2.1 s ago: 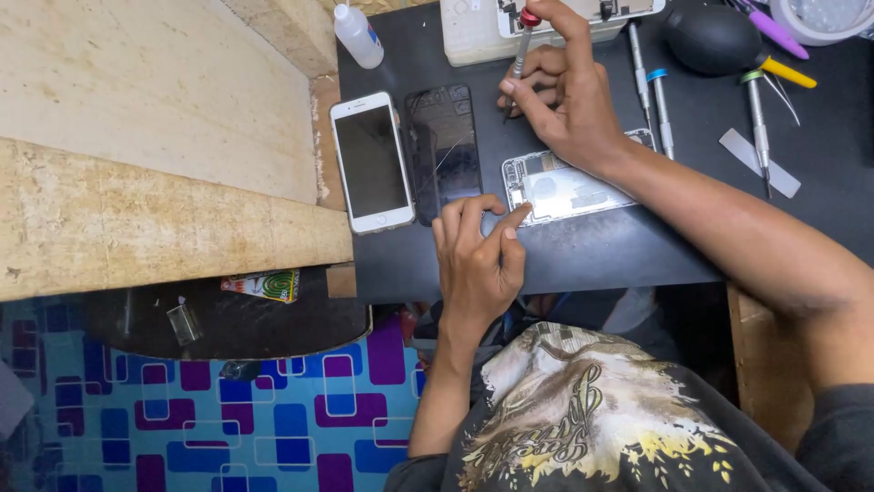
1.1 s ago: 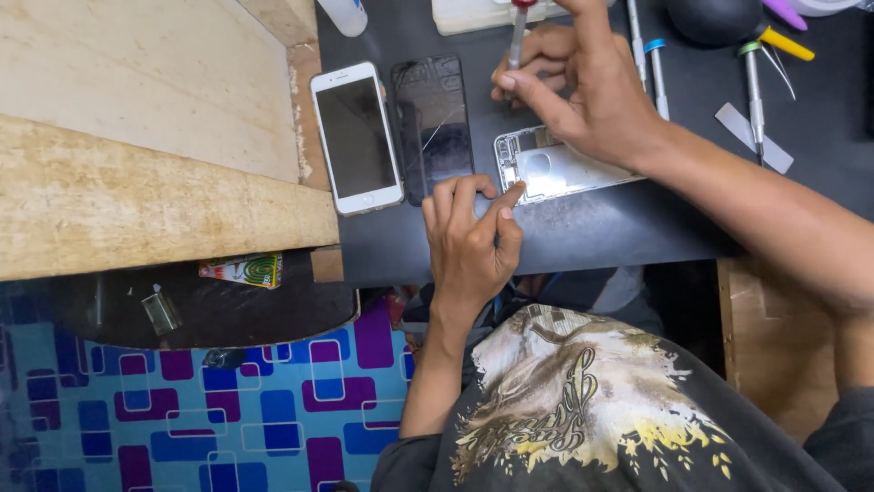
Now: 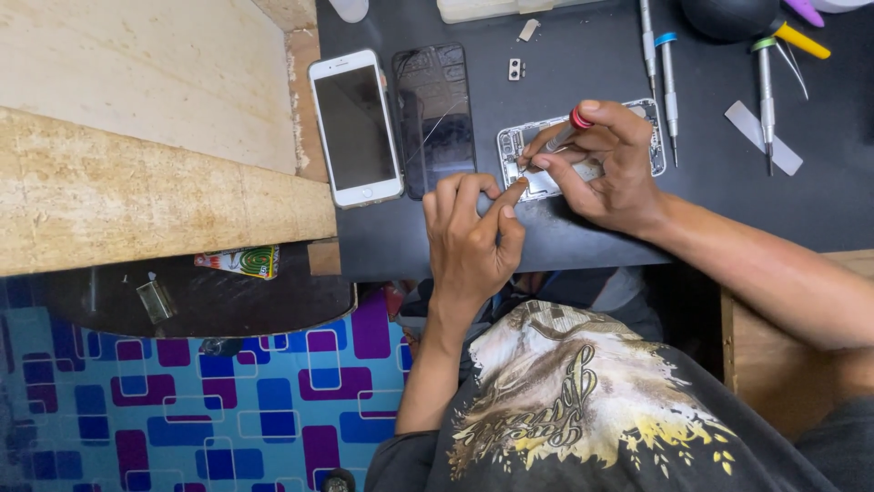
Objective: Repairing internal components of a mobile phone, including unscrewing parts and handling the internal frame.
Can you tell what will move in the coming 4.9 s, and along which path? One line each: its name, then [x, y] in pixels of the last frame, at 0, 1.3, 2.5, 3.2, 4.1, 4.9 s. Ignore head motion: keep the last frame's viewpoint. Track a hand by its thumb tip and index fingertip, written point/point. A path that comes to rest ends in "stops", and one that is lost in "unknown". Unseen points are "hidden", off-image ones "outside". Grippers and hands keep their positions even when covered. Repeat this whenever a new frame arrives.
red-capped screwdriver: [557, 139] [539, 159] [714, 106] stops
small metal bracket with two holes: [516, 70] [516, 70] [516, 70] [525, 84] hidden [506, 148]
left hand: [506, 209]/[525, 187] [505, 209]/[520, 190] [511, 115]/[507, 72] [519, 91]/[517, 70] [484, 147]/[486, 129] [494, 161]/[497, 155]
right hand: [540, 155]/[583, 99] [518, 168]/[543, 137] [703, 123]/[707, 103] [561, 91]/[550, 82] [530, 139]/[531, 140] [528, 157]/[525, 151]

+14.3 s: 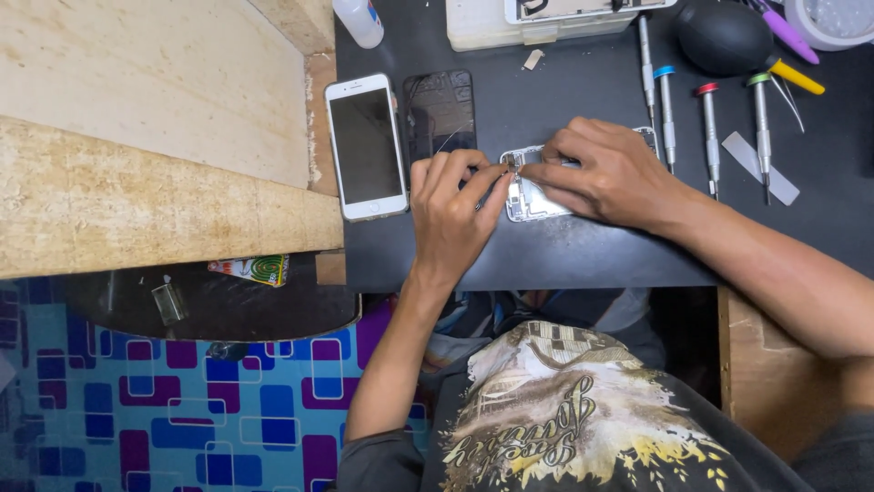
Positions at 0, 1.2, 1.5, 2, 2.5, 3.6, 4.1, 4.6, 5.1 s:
small flat metal cover plate: [533, 59] [533, 59] [533, 59] [533, 59] [533, 59] [519, 76] [508, 164] [509, 166] hidden
left hand: [508, 171]/[504, 171] [509, 171]/[502, 171] [510, 173]/[506, 168] [517, 177]/[507, 167] [533, 197]/[505, 170] [543, 216]/[507, 168] [543, 225]/[497, 164] [542, 220]/[505, 167] [540, 213]/[512, 169]
right hand: [538, 179]/[534, 178] [534, 178]/[533, 175] [536, 174]/[533, 170] [531, 174]/[525, 165] [532, 174]/[522, 165] [521, 82]/[534, 60] [516, 173]/[517, 153] [520, 173]/[518, 153] [564, 146]/[558, 137]

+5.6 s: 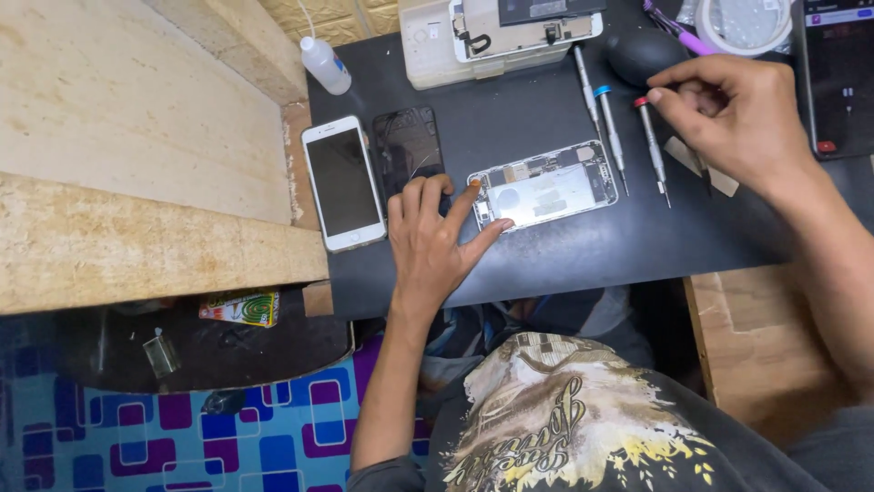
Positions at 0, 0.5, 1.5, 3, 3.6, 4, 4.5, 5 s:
red-capped screwdriver: [653, 148] [653, 148] [531, 40] [550, 53] [542, 55] [496, 125] [490, 130] [477, 147]
right hand: [655, 94]/[655, 86] [650, 130]/[659, 124] [522, 58]/[550, 4] [542, 59]/outside [538, 61]/outside [493, 146]/[511, 83] [488, 154]/[502, 92] [485, 168]/[485, 114]

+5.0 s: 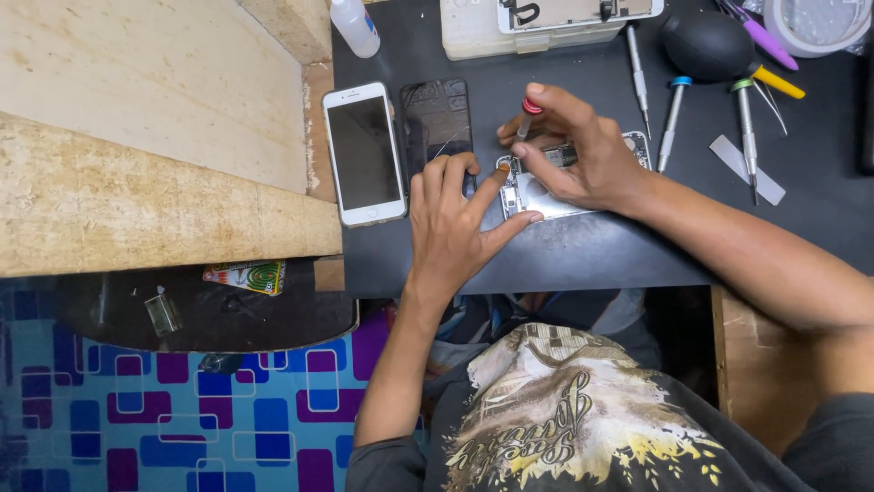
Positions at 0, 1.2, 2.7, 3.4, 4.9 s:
red-capped screwdriver: [524, 128] [601, 33] [592, 40] [594, 39] [524, 161]
right hand: [521, 151]/[533, 93] [577, 47]/outside [577, 44]/outside [577, 44]/outside [509, 176]/[526, 132]

